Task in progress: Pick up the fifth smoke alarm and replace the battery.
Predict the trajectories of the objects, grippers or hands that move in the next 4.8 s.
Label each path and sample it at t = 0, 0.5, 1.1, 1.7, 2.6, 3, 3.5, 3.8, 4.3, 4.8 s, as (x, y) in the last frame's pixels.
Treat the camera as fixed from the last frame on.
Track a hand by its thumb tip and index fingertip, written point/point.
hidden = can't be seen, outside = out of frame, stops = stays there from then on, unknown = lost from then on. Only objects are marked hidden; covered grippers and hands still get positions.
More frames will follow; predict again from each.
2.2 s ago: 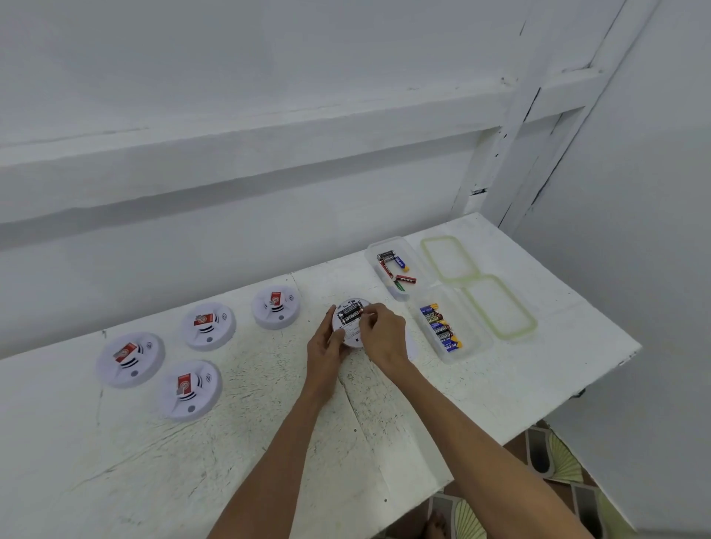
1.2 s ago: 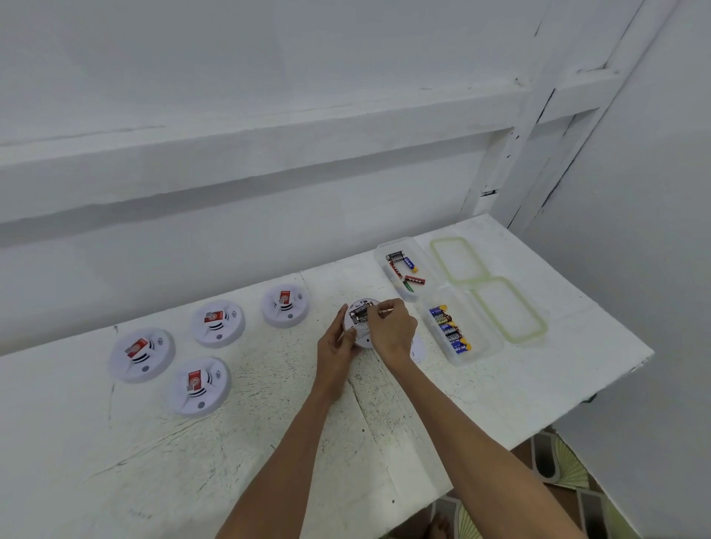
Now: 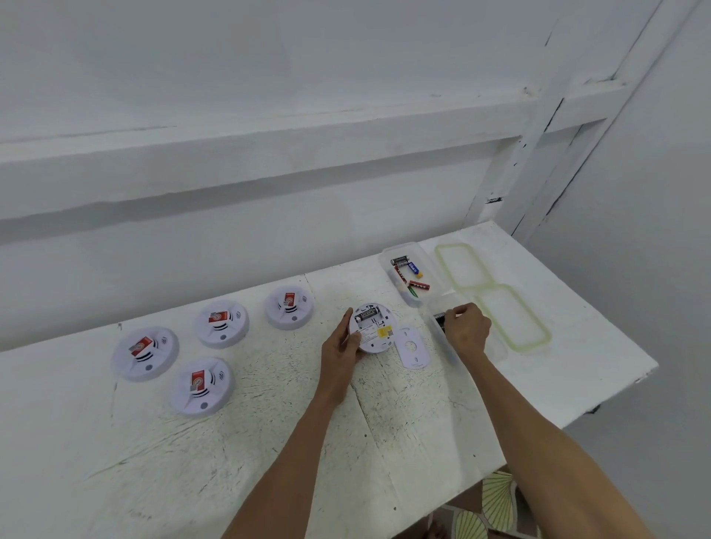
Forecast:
white round smoke alarm: (372, 327) (372, 327) (367, 330) (370, 327) (373, 328) (373, 327) (369, 307) stops
black AA battery: (367, 316) (365, 316) (369, 316) (374, 316) (446, 317) stops
left hand: (357, 335)/(350, 314) (357, 335)/(352, 312) (359, 334)/(353, 311) (359, 333)/(353, 313) (359, 335)/(353, 313) (358, 336)/(352, 314) (354, 311)/(349, 290) stops
right hand: (454, 313)/(456, 317) (377, 309)/(382, 302) (358, 318)/(370, 312) (372, 319)/(369, 313) (452, 315)/(454, 331) (459, 312)/(456, 315) (432, 272)/(427, 268) (422, 260)/(414, 250) (398, 260)/(408, 257) (400, 261)/(410, 244)

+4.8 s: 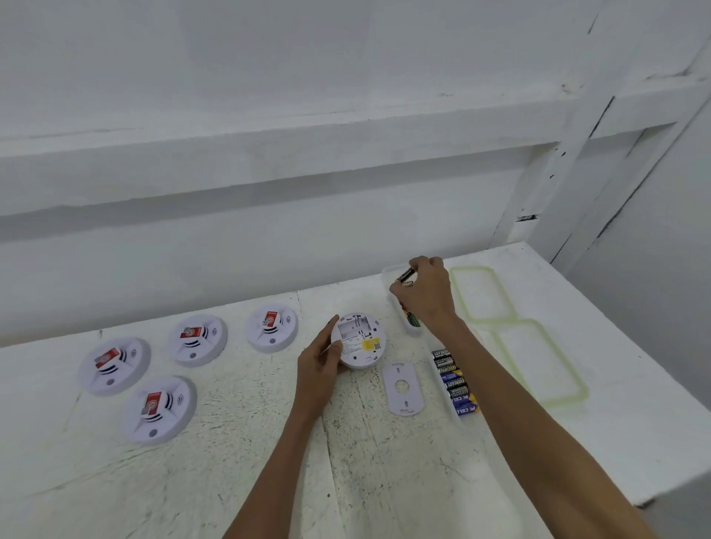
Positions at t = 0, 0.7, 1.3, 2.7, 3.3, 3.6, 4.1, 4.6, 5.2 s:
black AA battery: (407, 275) (366, 321) (351, 329) (353, 332) (354, 331) (352, 331) hidden hidden hidden
blue and yellow AA battery: (420, 293) (420, 293) (420, 293) (418, 285) (407, 280) (400, 277) (345, 317) (344, 326) (351, 321)
right hand: (396, 283)/(412, 265) (356, 327)/(371, 310) (360, 329)/(364, 319) (426, 293)/(419, 285) (409, 293)/(408, 292) (392, 281)/(394, 281) (335, 319)/(339, 317) (324, 327)/(321, 317) (328, 322)/(348, 313)

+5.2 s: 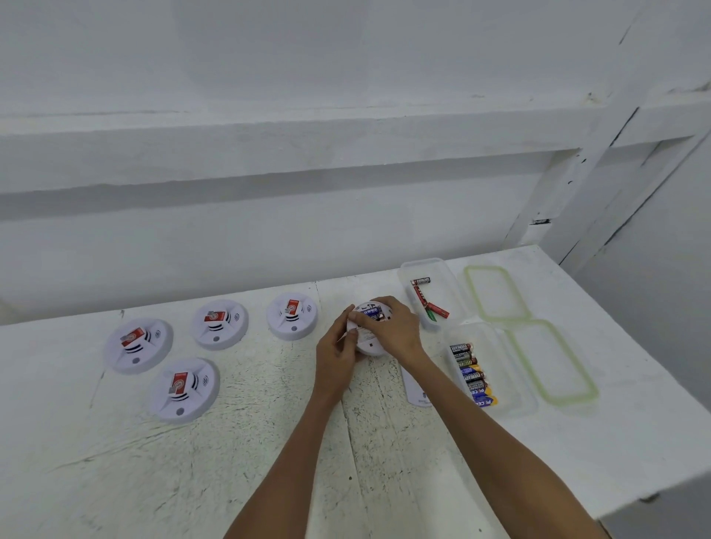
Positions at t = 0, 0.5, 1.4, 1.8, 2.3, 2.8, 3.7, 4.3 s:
white mounting plate: (416, 388) (416, 388) (416, 388) (413, 380) (409, 371) (392, 330) (373, 325) (374, 327)
right hand: (352, 312)/(369, 305) (392, 308)/(387, 305) (383, 311)/(381, 318) (393, 362)/(417, 338) (398, 378)/(414, 352) (371, 327)/(398, 298) (353, 333)/(373, 301) (360, 349)/(385, 312)

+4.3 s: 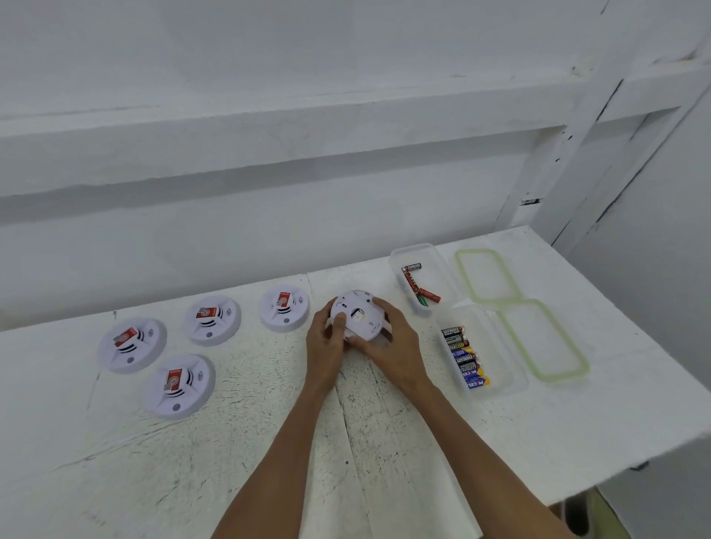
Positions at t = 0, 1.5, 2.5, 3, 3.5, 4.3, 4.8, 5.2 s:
white round smoke alarm: (357, 316) (376, 311) stops
left hand: (341, 312)/(336, 300) (372, 332)/(355, 297) (368, 332)/(348, 296) (362, 328)/(349, 298) (346, 320)/(346, 298) stops
right hand: (351, 338)/(375, 299) (397, 314)/(387, 322) (390, 308)/(381, 317) stops

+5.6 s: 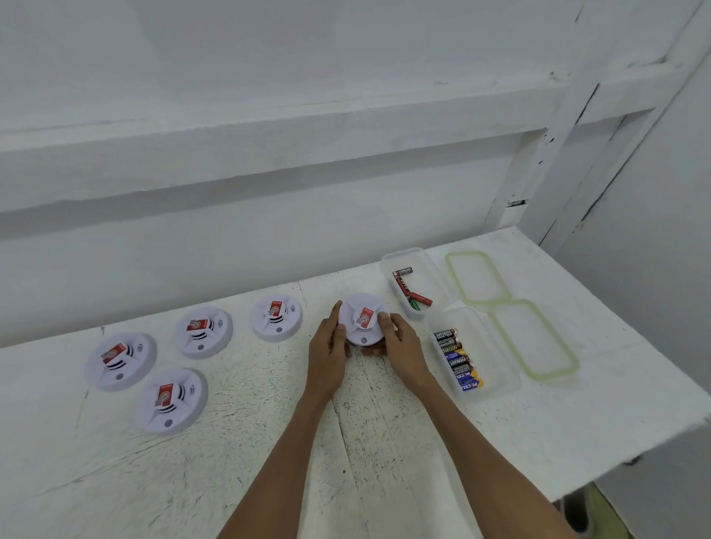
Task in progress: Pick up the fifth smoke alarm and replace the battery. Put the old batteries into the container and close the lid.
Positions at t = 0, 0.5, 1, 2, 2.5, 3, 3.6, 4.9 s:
white round smoke alarm: (363, 318) (364, 318) (363, 317) (278, 372) (277, 369) (285, 372) (275, 373) (275, 373)
small green-rimmed clear lid: (478, 278) (478, 278) (478, 278) (478, 278) (478, 278) (478, 278) (478, 278) (467, 247)
left hand: (338, 326)/(338, 304) (338, 326)/(338, 305) (339, 325)/(338, 303) (293, 398)/(264, 371) (293, 400)/(249, 364) (297, 380)/(281, 353) (405, 325)/(419, 309) (424, 332)/(405, 288)
right hand: (382, 313)/(372, 323) (381, 313)/(373, 326) (381, 313)/(372, 323) (300, 367)/(302, 360) (296, 388)/(302, 358) (323, 371)/(317, 355) (454, 309)/(443, 305) (487, 263)/(491, 254)

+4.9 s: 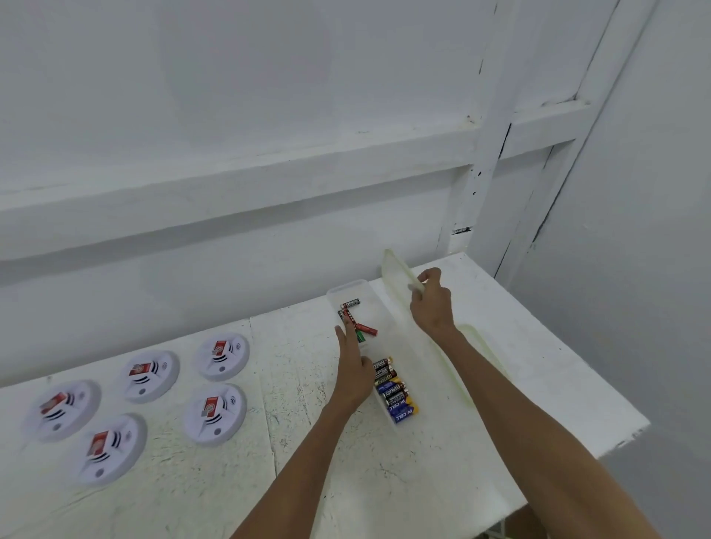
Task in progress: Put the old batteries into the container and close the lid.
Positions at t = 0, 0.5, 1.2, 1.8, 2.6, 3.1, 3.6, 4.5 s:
small green-rimmed clear lid: (401, 278) (357, 302) (356, 303) (353, 300) (356, 302) (355, 300) (353, 304) (353, 305)
left hand: (362, 363)/(344, 321) (343, 321)/(355, 312) (339, 324)/(330, 318) (347, 318)/(326, 309) (349, 321)/(321, 275) (347, 318)/(342, 293) (347, 315)/(312, 290) (390, 393)/(369, 360)
right hand: (420, 292)/(422, 284) (353, 332)/(354, 301) (369, 314)/(388, 307) (378, 302)/(383, 313) (368, 340)/(368, 309) (370, 338)/(372, 315) (388, 311)/(392, 314) (478, 364)/(501, 349)

